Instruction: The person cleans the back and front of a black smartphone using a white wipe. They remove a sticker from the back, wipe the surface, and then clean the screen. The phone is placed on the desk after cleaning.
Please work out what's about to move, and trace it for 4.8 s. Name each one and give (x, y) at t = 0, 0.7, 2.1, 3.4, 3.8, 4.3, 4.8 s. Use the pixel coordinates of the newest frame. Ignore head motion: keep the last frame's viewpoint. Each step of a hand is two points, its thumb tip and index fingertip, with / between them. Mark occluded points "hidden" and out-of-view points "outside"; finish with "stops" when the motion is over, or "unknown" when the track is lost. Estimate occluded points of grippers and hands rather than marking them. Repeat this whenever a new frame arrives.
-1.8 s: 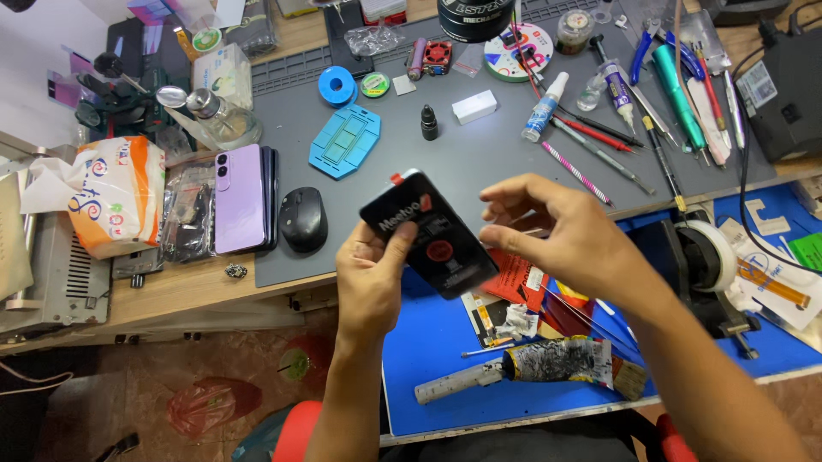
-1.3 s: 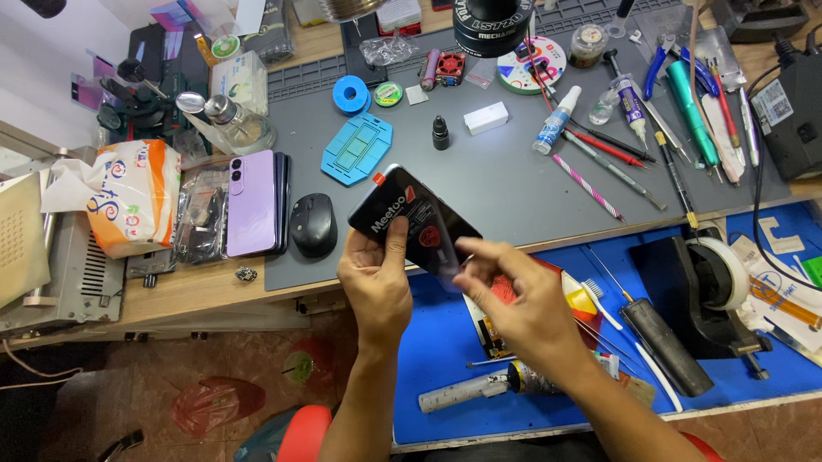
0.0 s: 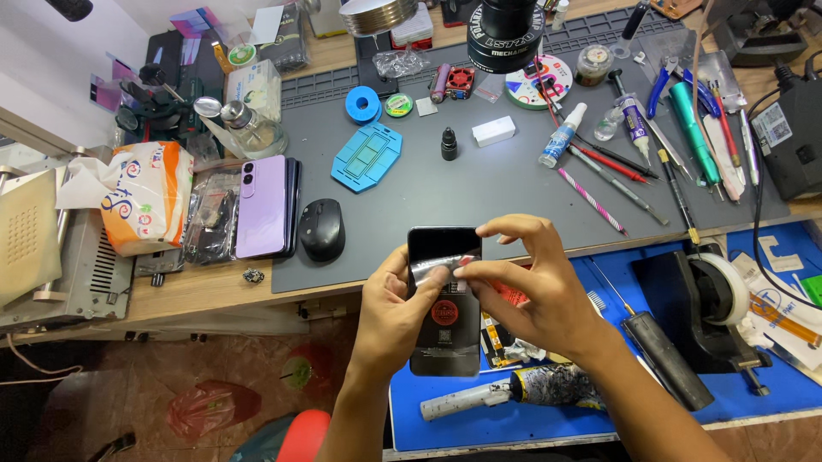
black smartphone: (444, 295) (455, 300) (462, 314) (480, 300) (466, 309) (475, 312) (477, 327)
clear Meetoo printed protective film: (444, 312) (454, 318) (461, 330) hidden (467, 321) (475, 326) (475, 342)
crumpled white wipe: (529, 350) (529, 350) (497, 268) hidden hidden hidden hidden
left hand: (454, 271)/(451, 243) (457, 280)/(459, 254) (467, 290)/(461, 253) (483, 312)/(488, 294) (477, 318)/(481, 284) (488, 318)/(496, 297) (485, 311)/(489, 298)
right hand: (473, 275)/(461, 271) (473, 280)/(484, 273) (497, 277)/(498, 260) (466, 309)/(474, 275) (466, 281)/(469, 286) (507, 267)/(473, 238) (491, 254)/(478, 169)

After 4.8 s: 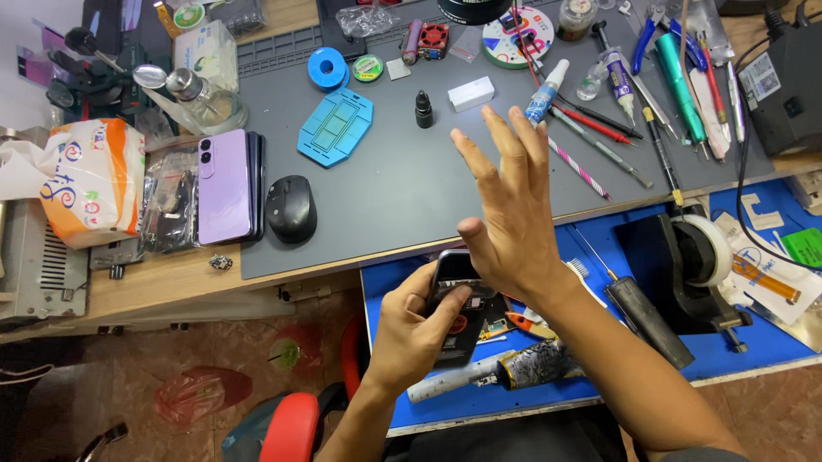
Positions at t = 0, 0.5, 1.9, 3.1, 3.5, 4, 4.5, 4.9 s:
black smartphone: (459, 305) (471, 316) (563, 309) (534, 337) (547, 358) (582, 338) (588, 328) (600, 328)
clear Meetoo printed protective film: (457, 321) (478, 328) (588, 321) (539, 345) (552, 370) (599, 347) (605, 338) (606, 334)
left hand: (466, 289)/(471, 275) (476, 274)/(485, 258) (580, 276)/(587, 260) (550, 310)/(568, 293) (564, 336)/(577, 323) (606, 316)/(613, 303) (615, 315)/(614, 306) (604, 335)/(608, 327)
right hand: (468, 229)/(453, 136) (728, 240)/(708, 273) (750, 336)/(738, 345) (584, 324)/(593, 298) (612, 282)/(609, 282) (742, 311)/(736, 324) (750, 332)/(740, 341) (680, 337)/(680, 332)

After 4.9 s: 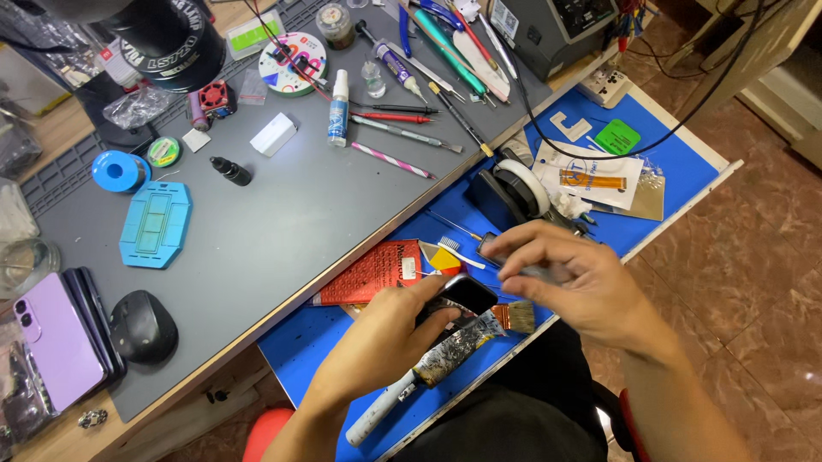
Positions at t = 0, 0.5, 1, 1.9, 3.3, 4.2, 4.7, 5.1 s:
black smartphone: (456, 305) (423, 312) (378, 321) (299, 338) (262, 319) (265, 328) (253, 332) (261, 337)
clear Meetoo printed protective film: (450, 314) hidden hidden (324, 321) (455, 211) stops
crumpled white wipe: hidden hidden hidden hidden (328, 245) (288, 268) (302, 341) (286, 283)
left hand: (458, 312)/(466, 298) (427, 324)/(422, 316) (370, 328)/(379, 295) (217, 317)/(274, 270) (203, 307)/(241, 262) (219, 312)/(237, 270) (200, 316)/(219, 273) (213, 324)/(229, 283)
right hand: (505, 288)/(502, 284) (417, 300)/(415, 294) (381, 286)/(375, 261) (304, 282)/(299, 280) (337, 260)/(315, 257) (294, 274)/(276, 279) (303, 349)/(284, 357) (285, 285)/(269, 292)

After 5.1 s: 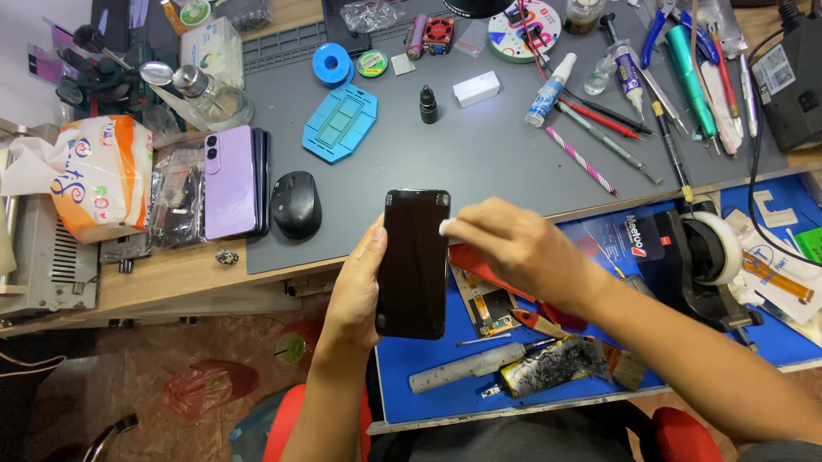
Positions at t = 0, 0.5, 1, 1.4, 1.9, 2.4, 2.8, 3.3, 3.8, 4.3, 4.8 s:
black smartphone: (414, 263) (398, 213) (433, 256) (431, 247) (430, 250) (423, 247) (411, 228) (477, 220) (553, 222) (591, 244) (648, 277)
crumpled white wipe: (447, 227) (453, 269) (479, 213) (459, 232) (458, 232) (437, 294) (441, 369) (458, 336) stops
left hand: (387, 232)/(404, 204) (318, 232)/(369, 186) (393, 243)/(431, 221) (393, 233)/(422, 214) (393, 237)/(417, 219) (385, 232)/(409, 216) (371, 224)/(402, 212) (444, 215)/(487, 197) (521, 210)/(563, 203) (568, 223)/(617, 243) (617, 252)/(661, 283)
right hand: (465, 230)/(447, 229) (466, 260)/(452, 266) (473, 197)/(464, 201) (472, 241)/(456, 239) (472, 247)/(459, 234) (455, 299)/(438, 293) (458, 369)/(440, 355) (800, 290)/(792, 283) (741, 305)/(732, 313) (775, 337)/(769, 333) (692, 333)/(727, 292)

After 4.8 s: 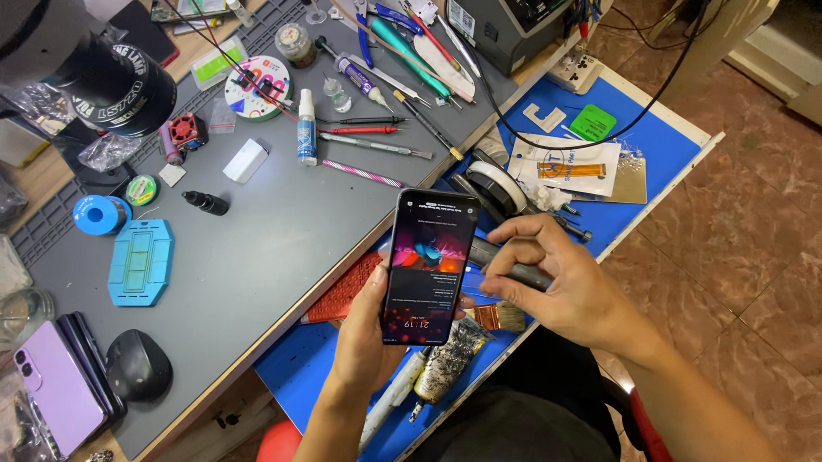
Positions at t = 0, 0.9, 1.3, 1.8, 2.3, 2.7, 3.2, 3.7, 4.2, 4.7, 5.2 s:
black smartphone: (428, 267) (431, 302) (479, 337) (406, 258) (404, 270) (395, 253) (402, 267) (395, 283) (358, 309) (323, 344) (329, 348)
left hand: (384, 266)/(447, 261) (392, 284)/(464, 304) (433, 317)/(468, 267) (281, 271)/(377, 230) (332, 259)/(389, 230) (345, 255)/(385, 220) (363, 264)/(418, 242) (347, 288)/(408, 266) (310, 324)/(358, 284) (276, 339)/(352, 325) (272, 359)/(352, 337)
right hand: (488, 290)/(493, 240) (460, 308)/(449, 289) (467, 304)/(444, 278) (492, 250)/(469, 232) (537, 223)/(544, 220) (555, 237)/(558, 245) (567, 240)/(567, 233) (458, 301)/(439, 223) (384, 314)/(397, 311) (356, 340)/(358, 333) (326, 318)/(322, 317)

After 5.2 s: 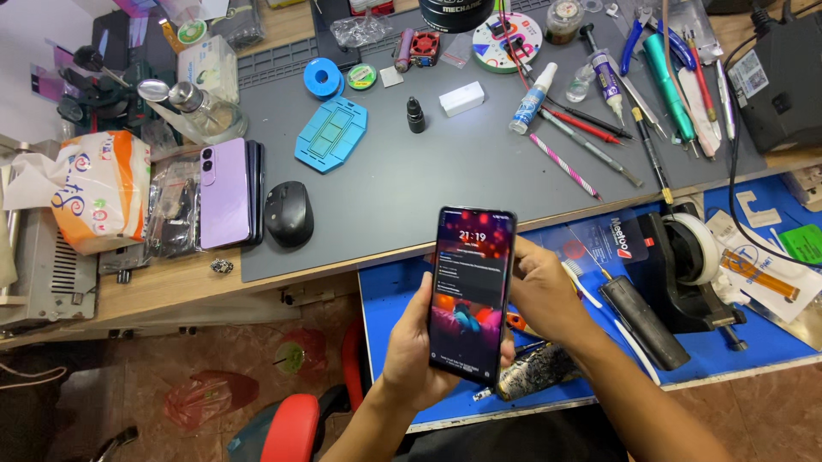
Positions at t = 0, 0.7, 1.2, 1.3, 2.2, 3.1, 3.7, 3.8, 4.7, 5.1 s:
black smartphone: (470, 294) (431, 251) (430, 201) (433, 202) (445, 201) stops
small blue bottle with white cap: (533, 99) (533, 99) (533, 99) (533, 99) (600, 158) (576, 140) (632, 71) (602, 65) (502, 87) (502, 87)
white tissue sheet: (32, 181) (32, 181) (32, 181) (32, 181) (32, 181) (32, 181) (32, 181) (32, 181) (37, 171) outside
left hand: (428, 273)/(506, 297) (411, 274)/(416, 234) (405, 289)/(389, 257) (408, 291)/(392, 261) (395, 227)/(373, 196) (234, 258)/(216, 236) (163, 268)/(146, 252) (147, 267)/(133, 251) (49, 176)/(26, 178) outside
right hand: (477, 268)/(473, 264) (434, 309)/(445, 221) (453, 237)/(442, 169) (459, 181)/(465, 140) (617, 143)/(577, 101) (572, 148)/(558, 116) (638, 59)/(632, 19) (598, 66)/(605, 39) (337, 156)/(308, 134) (336, 154)/(312, 133)

